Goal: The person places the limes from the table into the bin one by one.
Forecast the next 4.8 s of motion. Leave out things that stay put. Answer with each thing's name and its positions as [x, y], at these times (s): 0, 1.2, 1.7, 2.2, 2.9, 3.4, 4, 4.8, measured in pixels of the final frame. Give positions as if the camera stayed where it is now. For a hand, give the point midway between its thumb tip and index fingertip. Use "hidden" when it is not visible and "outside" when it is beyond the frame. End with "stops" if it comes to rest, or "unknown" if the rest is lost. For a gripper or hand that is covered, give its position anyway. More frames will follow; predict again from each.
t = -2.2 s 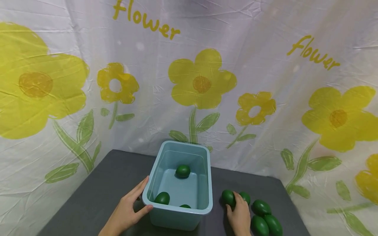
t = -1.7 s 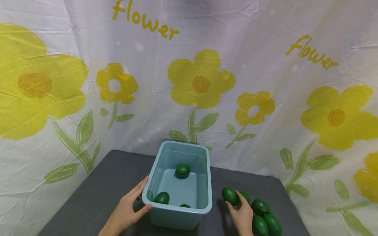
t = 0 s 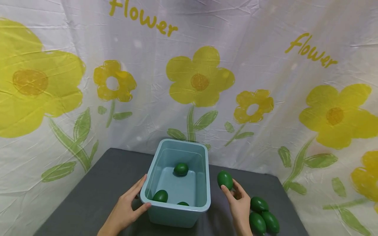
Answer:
green lime: [225, 180] [213, 174] [208, 172] [202, 171] [175, 177] stops
right hand: [223, 179] [212, 174] [207, 172] [200, 170] [201, 171] [207, 175] [216, 182] [233, 196]

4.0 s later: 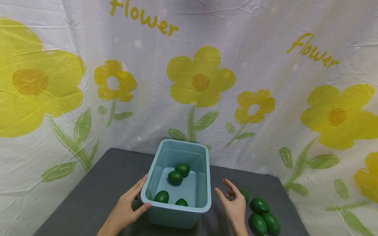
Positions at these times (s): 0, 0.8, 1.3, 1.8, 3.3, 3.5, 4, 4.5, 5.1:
green lime: [258, 224] [258, 224] [258, 224] [258, 224] [258, 224] [258, 222] [258, 219] [253, 213] [247, 207]
right hand: [217, 183] [234, 197] [240, 205] [248, 213] [256, 223] [256, 223] [255, 219] [251, 211] [245, 205]

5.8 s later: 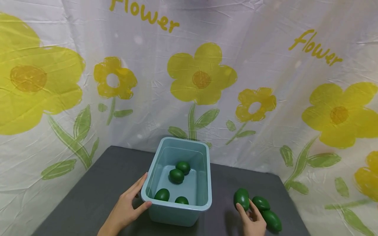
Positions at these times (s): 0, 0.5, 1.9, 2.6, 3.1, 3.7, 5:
green lime: [242, 201] [238, 194] [222, 177] [216, 177] [212, 175] [188, 187] [188, 187]
right hand: [240, 199] [235, 192] [219, 176] [214, 175] [210, 173] [201, 172] [224, 184]

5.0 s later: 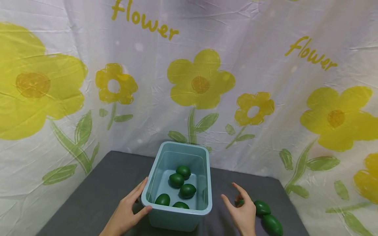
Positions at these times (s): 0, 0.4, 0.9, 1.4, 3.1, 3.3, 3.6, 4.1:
green lime: [272, 225] [272, 225] hidden hidden [272, 224] [275, 222] [276, 219] [269, 216]
right hand: [224, 188] [235, 191] [252, 198] [262, 207] [272, 223] [273, 221] [274, 219] [266, 215]

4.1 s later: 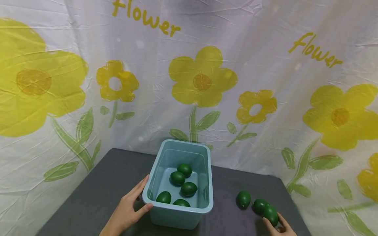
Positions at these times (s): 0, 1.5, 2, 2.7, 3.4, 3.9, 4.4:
green lime: [270, 215] [246, 199] [241, 194] [227, 185] [220, 179] [214, 177] [208, 174]
right hand: [267, 214] [244, 198] [239, 191] [227, 182] [218, 177] [211, 175] [205, 172]

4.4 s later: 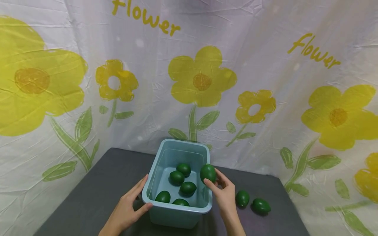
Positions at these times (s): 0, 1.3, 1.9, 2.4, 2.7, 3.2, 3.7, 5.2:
green lime: [208, 174] [187, 197] stops
right hand: [205, 172] [215, 174] [227, 181] [231, 187] [235, 190] [236, 195] stops

